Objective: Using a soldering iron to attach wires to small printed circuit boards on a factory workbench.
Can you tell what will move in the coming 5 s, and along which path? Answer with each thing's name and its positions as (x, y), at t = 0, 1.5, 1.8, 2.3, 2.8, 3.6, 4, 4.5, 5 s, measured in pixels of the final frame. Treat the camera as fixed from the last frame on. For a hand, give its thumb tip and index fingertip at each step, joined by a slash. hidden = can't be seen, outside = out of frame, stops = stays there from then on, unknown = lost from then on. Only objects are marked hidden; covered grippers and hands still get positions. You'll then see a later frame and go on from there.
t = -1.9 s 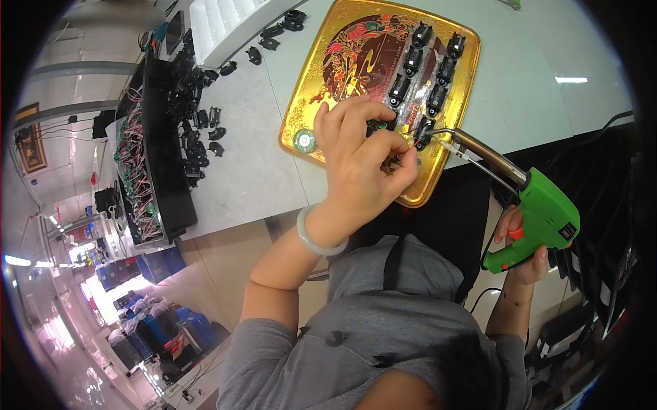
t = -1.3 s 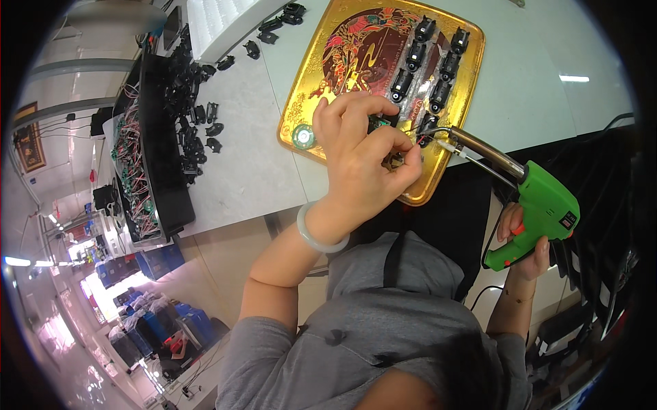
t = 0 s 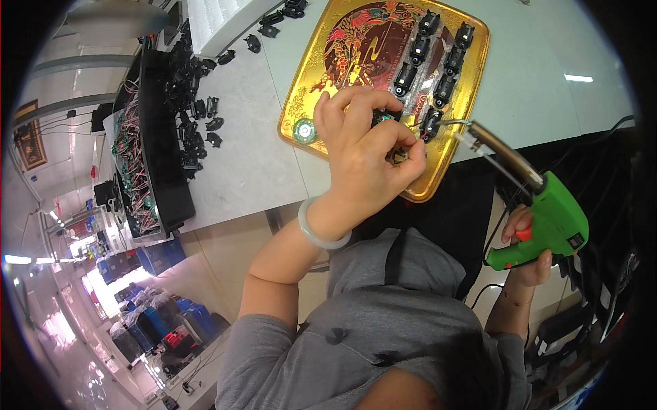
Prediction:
green soldering gun: (549, 210) (537, 89) (536, 85) (536, 83) (539, 94) (539, 110) (541, 107) (546, 101) (487, 175)
small green circuit board with wires: (383, 119) (380, 125) (257, 166) (97, 151) hidden hidden hidden hidden hidden
small green circuit board with wires: hidden hidden hidden hidden hidden outside hidden (190, 63) (393, 239)
left hand: (410, 144)/(402, 148) (385, 140)/(368, 123) (249, 174)/(247, 154) (89, 156)/(90, 154) (113, 90)/(108, 87) outside unknown
right hand: (551, 255)/(521, 225) (549, 135)/(516, 89) (548, 129)/(507, 90) (551, 133)/(512, 91) (549, 143)/(512, 106) (548, 163)/(501, 118) (544, 156)/(504, 117) (544, 154)/(503, 101) (408, 260)/(418, 179)

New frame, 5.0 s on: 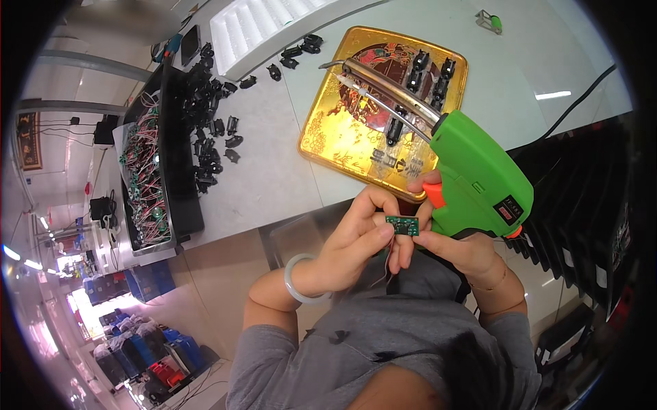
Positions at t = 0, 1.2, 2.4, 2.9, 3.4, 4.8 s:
green soldering gun: (470, 169) (534, 176) (507, 182) stops
small green circuit board with wires: (402, 225) (348, 115) (364, 147) stops
left hand: (387, 219)/(390, 213) (367, 121)/(356, 129) (382, 138)/(376, 139) stops
right hand: (415, 245)/(418, 179) (533, 223)/(498, 177) (519, 224)/(487, 197) (519, 223)/(487, 198) (517, 222)/(488, 198) (509, 220)/(487, 204)

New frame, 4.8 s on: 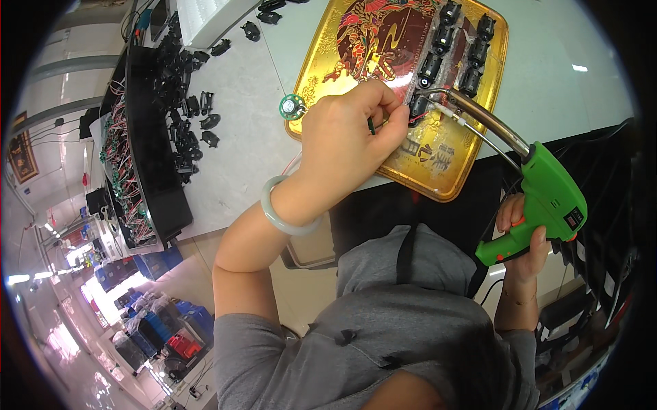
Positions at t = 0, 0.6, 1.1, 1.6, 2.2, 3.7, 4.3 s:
green soldering gun: (546, 184) (564, 186) (564, 184) (565, 179) (542, 144) (541, 190) (540, 201)
small green circuit board with wires: (372, 124) (372, 122) (372, 120) (371, 122) (346, 111) (341, 122) (341, 120)
left hand: (401, 115)/(391, 114) (398, 112)/(389, 110) (399, 112)/(388, 109) (396, 114)/(392, 101) (381, 131)/(381, 121) (392, 145)/(389, 132) (391, 144)/(384, 146)
right hand: (544, 232)/(519, 203) (573, 245)/(530, 203) (576, 237)/(531, 200) (581, 230)/(532, 194) (552, 205)/(500, 143) (557, 243)/(518, 197) (545, 255)/(515, 215)

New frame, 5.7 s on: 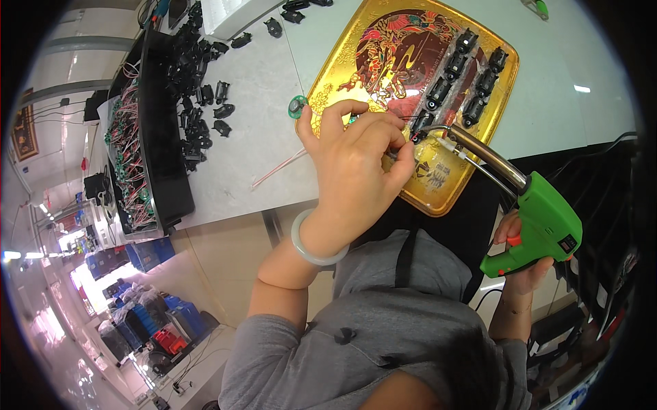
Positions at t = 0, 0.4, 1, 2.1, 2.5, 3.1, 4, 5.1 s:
green soldering gun: (541, 210) (538, 208) (534, 208) (564, 65) (535, 26) hidden (582, 100) (586, 115)
small green circuit board with wires: (354, 119) (354, 120) (353, 118) (350, 123) (348, 121) (359, 117) (81, 117) hidden
left hand: (400, 145)/(394, 146) (400, 145)/(394, 146) (400, 145)/(394, 146) (396, 145)/(391, 149) (396, 145)/(391, 149) (363, 126)/(346, 108) (67, 124)/(69, 119) (167, 2)/outside
right hand: (558, 263)/(512, 234) (556, 259)/(510, 235) (546, 261)/(508, 232) (574, 104)/(581, 70) (553, 62)/(552, 32) (593, 126)/(594, 78) (571, 140)/(555, 79) (574, 156)/(561, 95)

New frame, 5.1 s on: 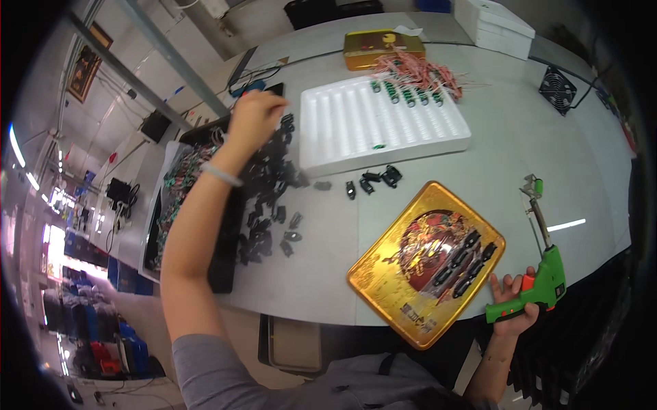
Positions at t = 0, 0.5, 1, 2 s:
small green circuit board with wires: hidden (393, 69) (346, 71) (340, 41)
left hand: (280, 112)/(283, 107) (393, 70)/(389, 64) (344, 62)/(342, 62) (342, 44)/(334, 43)

